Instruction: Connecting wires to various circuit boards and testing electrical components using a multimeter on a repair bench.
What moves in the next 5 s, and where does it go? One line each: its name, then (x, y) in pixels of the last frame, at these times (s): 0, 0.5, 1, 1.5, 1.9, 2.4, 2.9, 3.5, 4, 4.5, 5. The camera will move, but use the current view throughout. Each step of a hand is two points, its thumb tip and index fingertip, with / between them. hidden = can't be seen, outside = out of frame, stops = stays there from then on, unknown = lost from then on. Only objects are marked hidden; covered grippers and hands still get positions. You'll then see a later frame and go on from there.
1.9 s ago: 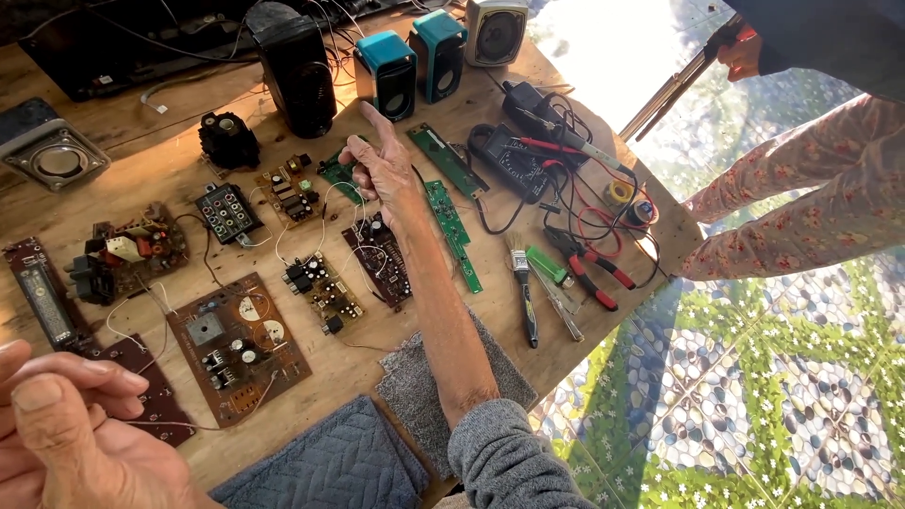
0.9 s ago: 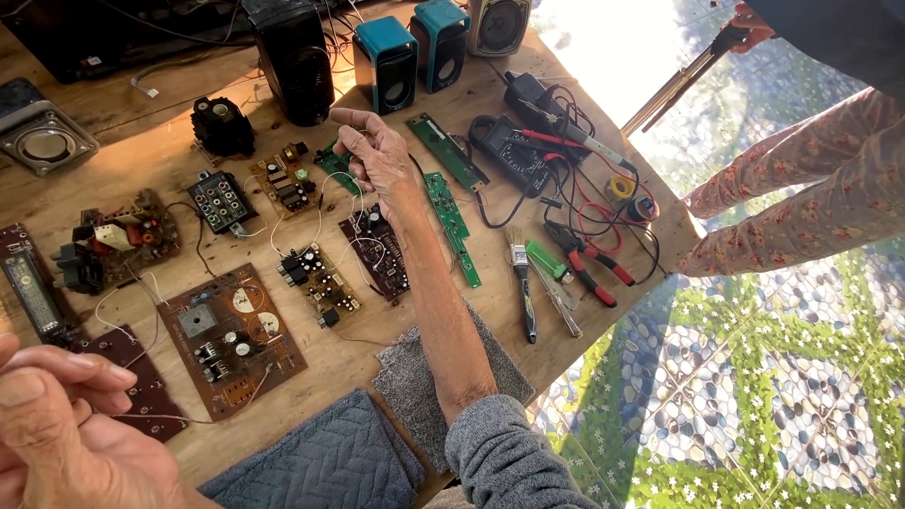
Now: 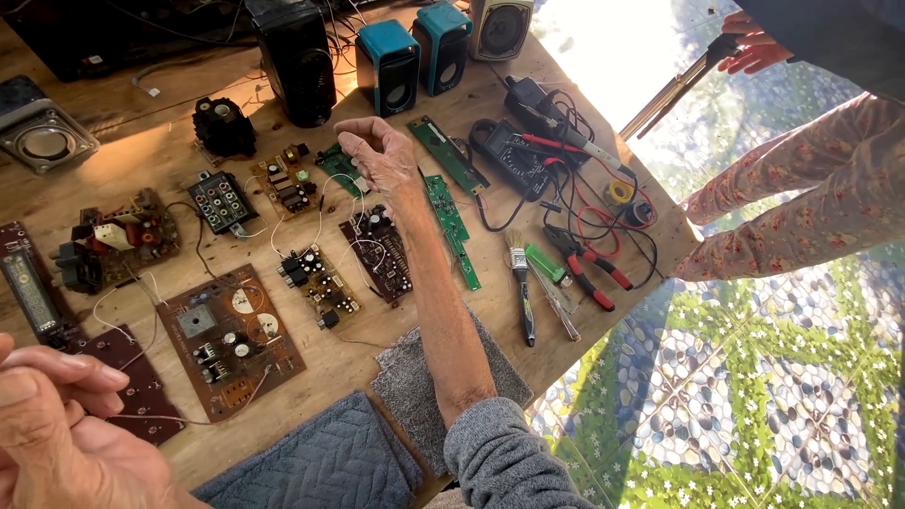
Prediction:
left hand: (11, 371)/(16, 338) outside outside outside (10, 362)/outside (1, 372)/outside outside (1, 388)/(18, 362) (28, 378)/(32, 358) outside outside
right hand: (341, 136)/(337, 132) (325, 168)/(328, 169) (319, 175)/(325, 181) (321, 178)/(325, 176) (321, 177)/(325, 177) (329, 161)/(328, 164) (392, 55)/(370, 36) outside outside (329, 64)/(318, 93) (166, 250)/(172, 255)

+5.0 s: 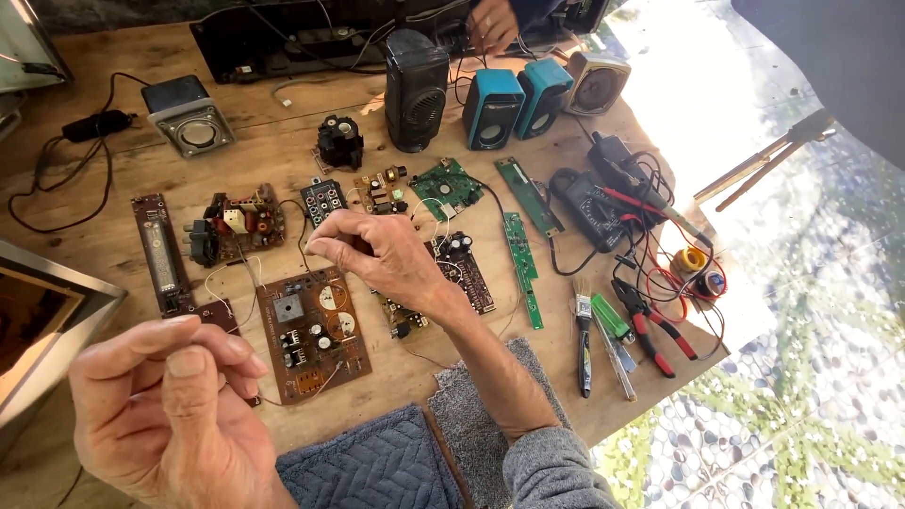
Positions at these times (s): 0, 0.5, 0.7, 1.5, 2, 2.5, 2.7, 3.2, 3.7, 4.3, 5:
left hand: (192, 344)/(184, 335) (207, 332)/(199, 316) (212, 328)/(207, 312) (165, 337)/(174, 319) outside outside/(11, 365) outside/(12, 370) outside/(22, 363) outside/(39, 350) (7, 363)/(38, 343) outside
right hand: (314, 246)/(312, 251) (317, 245)/(316, 252) (322, 245)/(319, 249) (350, 230)/(351, 233) outside (393, 503)/outside (301, 287)/(288, 283) (302, 276)/(299, 264) (296, 277)/(289, 265) (289, 290)/(312, 273) (314, 279)/(317, 279)

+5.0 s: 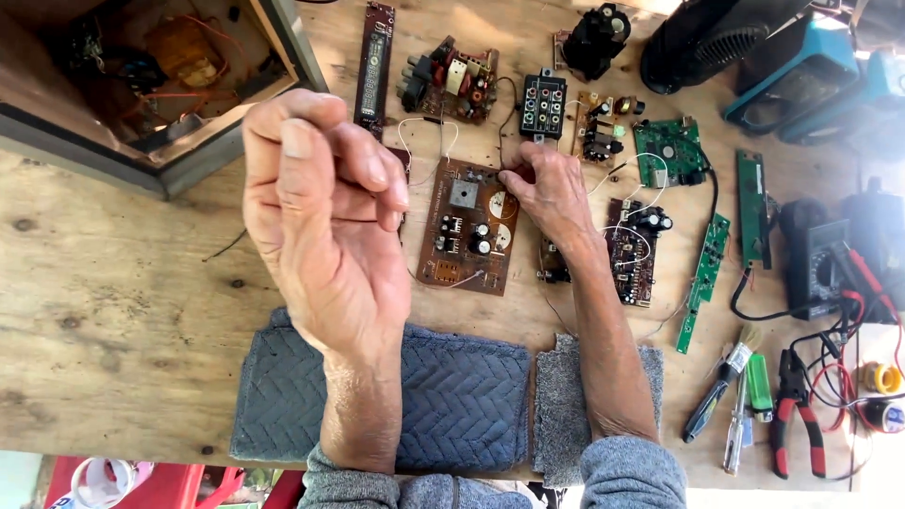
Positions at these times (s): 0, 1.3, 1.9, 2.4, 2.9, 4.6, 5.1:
left hand: (294, 133)/(330, 129) (228, 147)/(279, 130) (257, 148)/(299, 129) (257, 147)/(304, 136) (262, 145)/(303, 131) (671, 270)/(686, 278) (596, 357)/(605, 348)
right hand: (503, 176)/(507, 178) (459, 174)/(455, 145) (448, 176)/(445, 139) (469, 174)/(459, 148) (492, 170)/(463, 143) (904, 268)/(873, 290) outside/(863, 295)

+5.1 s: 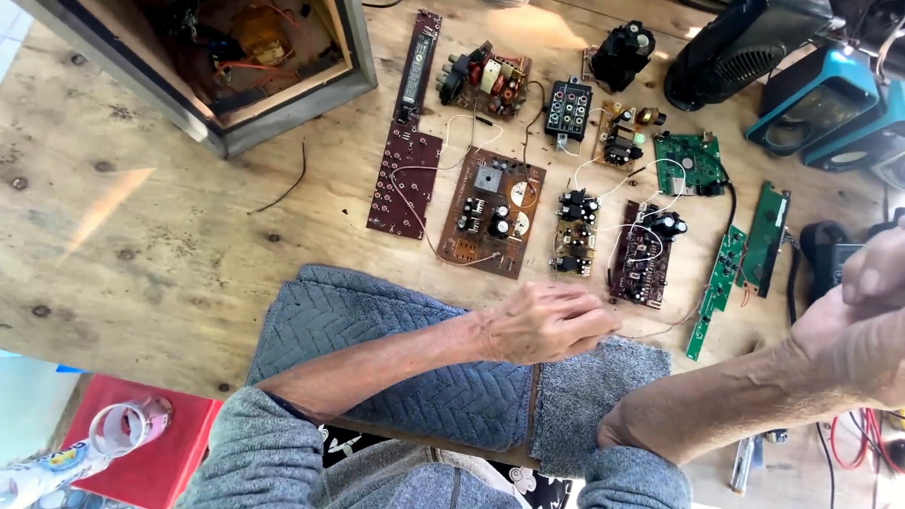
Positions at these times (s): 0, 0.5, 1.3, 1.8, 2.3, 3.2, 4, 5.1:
left hand: (605, 333)/(614, 323) (588, 375)/(579, 354) (582, 381)/(587, 369) (598, 385)/(579, 369) (603, 345)/(578, 330) (590, 328)/(577, 311) (593, 328)/(577, 326) (590, 323)/(578, 327)
right hand: outside/(876, 284) (869, 217)/(824, 211) (528, 172)/(529, 166) (606, 218)/(608, 212) (587, 256)/(594, 240) (608, 245)/(609, 237) (592, 252)/(597, 242) (658, 236)/(669, 234)

